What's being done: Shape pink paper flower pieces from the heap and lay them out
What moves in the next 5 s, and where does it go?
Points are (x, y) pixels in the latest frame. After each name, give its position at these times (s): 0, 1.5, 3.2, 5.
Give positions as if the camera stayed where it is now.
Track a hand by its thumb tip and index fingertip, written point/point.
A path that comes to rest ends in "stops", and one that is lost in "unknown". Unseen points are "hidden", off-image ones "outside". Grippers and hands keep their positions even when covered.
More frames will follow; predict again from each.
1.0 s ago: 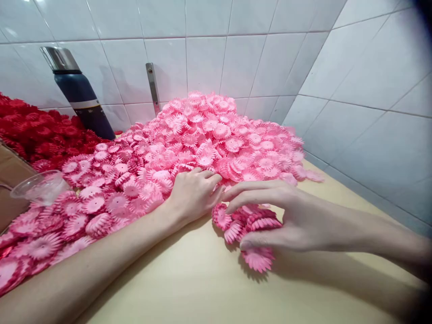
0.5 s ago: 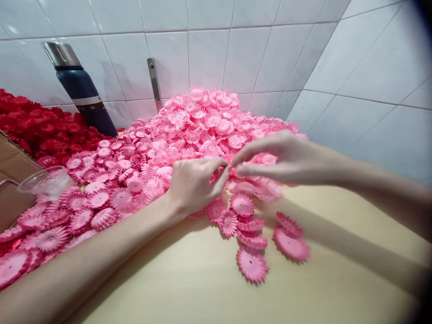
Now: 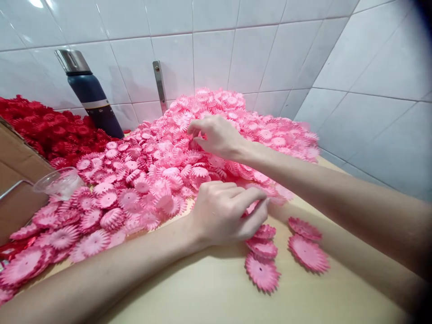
pink paper flower stack: (308, 253) (308, 253) (308, 253) (250, 181)
dark-edged pink paper flower: (194, 137) (246, 162) (237, 166) (255, 203)
left hand: (265, 202)/(265, 204) (242, 177)/(242, 155) (243, 175)/(240, 157) (244, 172)/(242, 159)
right hand: (199, 137)/(189, 138) (251, 160)/(252, 154) (242, 173)/(240, 164) (268, 194)/(276, 200)

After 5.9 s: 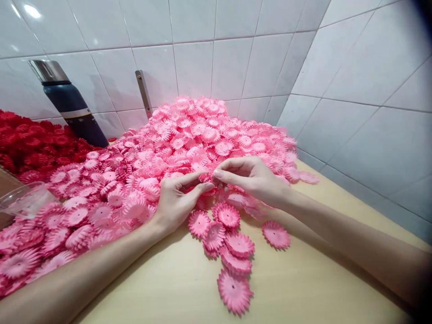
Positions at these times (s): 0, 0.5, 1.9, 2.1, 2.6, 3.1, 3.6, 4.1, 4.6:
pink paper flower stack: (209, 178) (214, 177) (218, 166) (238, 145) (222, 165) (216, 176) stops
pink paper flower piece: hidden hidden (207, 172) (199, 172) (219, 207) stops
left hand: (213, 187)/(214, 170) (217, 194)/(215, 166) (203, 174)/(200, 180) (192, 172)/(193, 180) (222, 191)/(220, 206) (218, 186)/(213, 180) (220, 186)/(215, 182) (219, 186)/(214, 180) (219, 189)/(220, 168)
right hand: (214, 179)/(213, 182) (219, 186)/(217, 176) (228, 172)/(234, 164) (243, 151)/(247, 146) (231, 166)/(231, 159) (224, 188)/(221, 174) (224, 188)/(222, 173) stops

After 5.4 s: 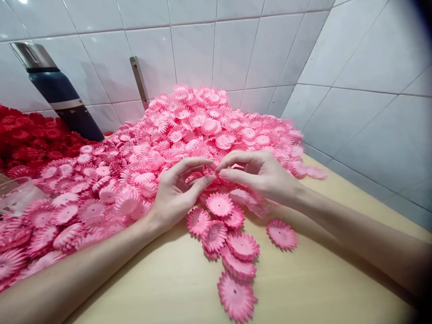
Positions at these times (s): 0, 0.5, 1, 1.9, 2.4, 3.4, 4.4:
left hand: (213, 180)/(215, 164) (215, 185)/(224, 172) (203, 179)/(216, 178) (215, 179)/(219, 177) (214, 178)/(219, 180) (213, 177)/(214, 180) (211, 177)/(212, 179)
right hand: (221, 177)/(217, 176) (221, 180)/(226, 173) (219, 183)/(235, 173) (218, 181)/(222, 174) stops

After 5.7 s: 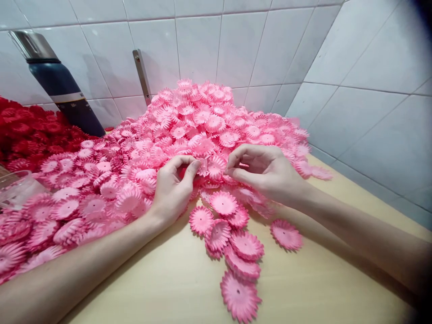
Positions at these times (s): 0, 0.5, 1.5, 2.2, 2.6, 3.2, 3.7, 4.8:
pink paper flower stack: (216, 167) (214, 175) (215, 168) (206, 158) (210, 165) (217, 168) (218, 169) (219, 176)
left hand: (201, 162)/(200, 167) (211, 171)/(212, 174) (210, 169)/(215, 168) (207, 166)/(204, 152) (216, 176)/(208, 146) (222, 185)/(225, 159) (222, 184)/(220, 161) (223, 188)/(222, 165)
right hand: (228, 174)/(227, 172) (219, 180)/(222, 174) (217, 179)/(221, 180) (248, 143)/(263, 156) (220, 180)/(217, 171) (223, 176)/(223, 168) (224, 180)/(221, 171) (226, 183)/(225, 169)

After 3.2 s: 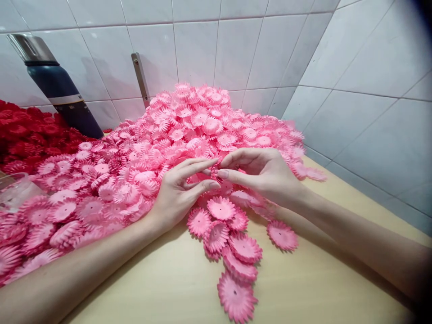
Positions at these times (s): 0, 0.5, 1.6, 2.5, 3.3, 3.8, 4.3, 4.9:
left hand: (219, 186)/(222, 162) (219, 185)/(217, 163) (221, 190)/(219, 167) (221, 191)/(220, 168) (220, 186)/(215, 169) (219, 186)/(213, 171) (220, 182)/(216, 181) (219, 181)/(219, 183)

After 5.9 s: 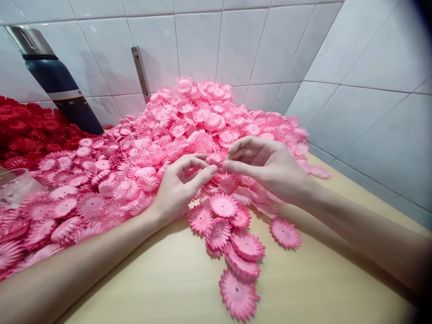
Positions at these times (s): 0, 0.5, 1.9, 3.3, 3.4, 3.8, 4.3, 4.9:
pink paper flower stack: (216, 162) (217, 167) (217, 165) (216, 165) (216, 165) (215, 164) (232, 140) (216, 165)
left hand: (217, 171)/(213, 175) (220, 176)/(220, 180) (219, 175)/(218, 177) (216, 173)/(216, 178) (217, 173)/(217, 178) (215, 171)/(215, 177) (205, 168)/(202, 175) (216, 173)/(215, 177)
right hand: (226, 171)/(229, 158) (223, 177)/(224, 166) (222, 175)/(223, 164) (221, 176)/(223, 165) (222, 175)/(224, 164) (220, 177)/(223, 165) (241, 145)/(250, 143) (221, 173)/(225, 164)

